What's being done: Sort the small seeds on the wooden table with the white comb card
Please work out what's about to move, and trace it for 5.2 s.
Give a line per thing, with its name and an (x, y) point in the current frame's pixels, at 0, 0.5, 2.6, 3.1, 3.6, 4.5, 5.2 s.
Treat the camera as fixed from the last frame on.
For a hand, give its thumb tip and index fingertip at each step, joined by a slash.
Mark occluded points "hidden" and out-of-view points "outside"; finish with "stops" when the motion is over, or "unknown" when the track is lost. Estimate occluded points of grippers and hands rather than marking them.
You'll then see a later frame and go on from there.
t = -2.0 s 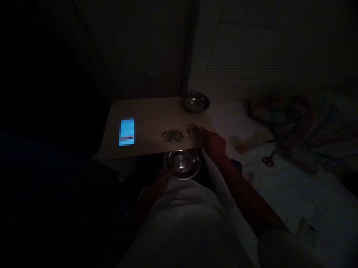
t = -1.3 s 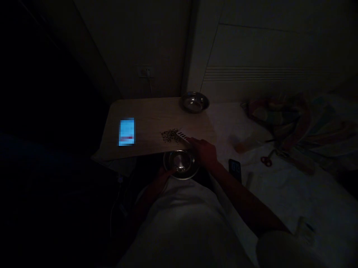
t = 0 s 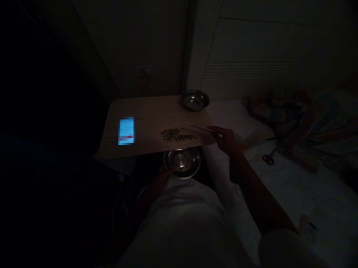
white comb card: (200, 133) (192, 116) (193, 132) (189, 130) (186, 125) (202, 133) (197, 146)
right hand: (212, 133)/(206, 129) (201, 119)/(198, 112) (198, 132)/(198, 129) (195, 130)/(195, 128) (191, 125)/(192, 122) (212, 137)/(210, 133) (209, 150)/(203, 146)

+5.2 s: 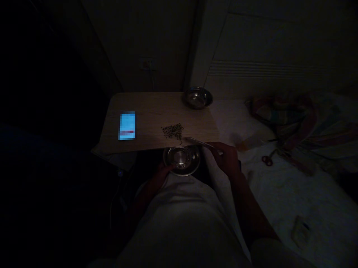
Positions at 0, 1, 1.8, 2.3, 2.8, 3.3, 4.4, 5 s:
white comb card: (199, 144) (198, 148) (199, 149) (199, 149) (199, 150) (197, 148) (194, 150) (198, 141)
right hand: (211, 148)/(205, 144) (207, 153)/(201, 149) (209, 153)/(203, 149) (209, 154)/(203, 149) (207, 155)/(201, 150) (207, 154)/(202, 148) (206, 156)/(199, 151) (207, 145)/(204, 140)

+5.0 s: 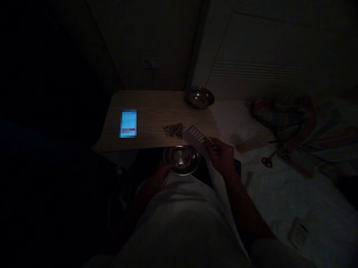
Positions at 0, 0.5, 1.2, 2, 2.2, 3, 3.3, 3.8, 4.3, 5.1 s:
white comb card: (199, 141) (177, 136) (189, 125) (201, 127) (198, 125) (201, 129) (203, 131) (205, 134) (204, 136) (206, 147)
right hand: (207, 145)/(205, 140) (185, 136)/(182, 130) (195, 125)/(194, 120) (209, 126)/(207, 123) (206, 123)/(202, 121) (211, 129)/(206, 127) (213, 131)/(208, 129) (214, 131)/(211, 131) (214, 135)/(211, 134) (215, 145)/(212, 145)

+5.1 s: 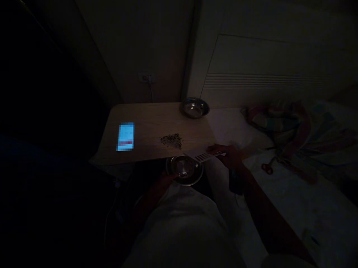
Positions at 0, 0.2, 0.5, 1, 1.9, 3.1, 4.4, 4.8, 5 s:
white comb card: (204, 156) (201, 160) (201, 145) (201, 147) (199, 148) (185, 139) (197, 136) (201, 144) (201, 148)
right hand: (212, 155)/(210, 154) (212, 159)/(209, 159) (211, 144)/(208, 143) (211, 146)/(208, 146) (208, 148)/(203, 147) (190, 139)/(185, 139) (209, 137)/(203, 134) (217, 146)/(208, 142) (217, 150)/(208, 147)

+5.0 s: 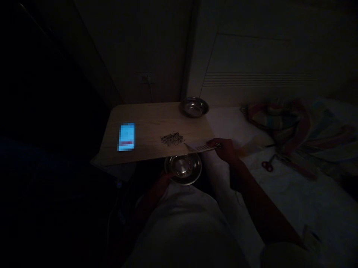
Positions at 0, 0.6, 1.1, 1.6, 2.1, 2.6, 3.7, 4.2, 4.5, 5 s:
white comb card: (202, 147) (193, 160) (196, 150) (197, 155) (199, 146) (189, 128) (183, 129) (184, 129) (197, 129) (207, 146)
left hand: (177, 174)/(175, 163) (178, 175)/(176, 165) (177, 173)/(175, 166) (177, 173)/(175, 165) (177, 174)/(176, 163) (176, 173)/(175, 163) (177, 173)/(176, 163) (177, 174)/(175, 164) (171, 166)/(175, 163) (176, 175)/(175, 166)
right hand: (217, 148)/(208, 146) (209, 163)/(200, 161) (212, 153)/(205, 150) (211, 157)/(204, 154) (205, 147)/(201, 145) (196, 128)/(195, 123) (190, 128)/(190, 125) (191, 127)/(191, 124) (206, 129)/(206, 126) (216, 146)/(214, 142)

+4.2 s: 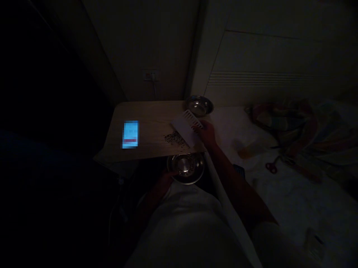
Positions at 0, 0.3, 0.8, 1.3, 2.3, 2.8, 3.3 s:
white comb card: (187, 128) (201, 128) (211, 145) (204, 148) (204, 142) (199, 146) (204, 143)
left hand: (180, 172)/(178, 162) (174, 164)/(177, 162) (179, 173)/(178, 165) (178, 177)/(175, 168) (178, 174)/(176, 170) (177, 177)/(174, 172) (177, 174)/(175, 169)
right hand: (195, 126)/(195, 123) (211, 128)/(210, 126) (220, 145)/(218, 141) (213, 146)/(211, 142) (213, 142)/(210, 140) (208, 145)/(205, 143) (213, 142)/(210, 139)

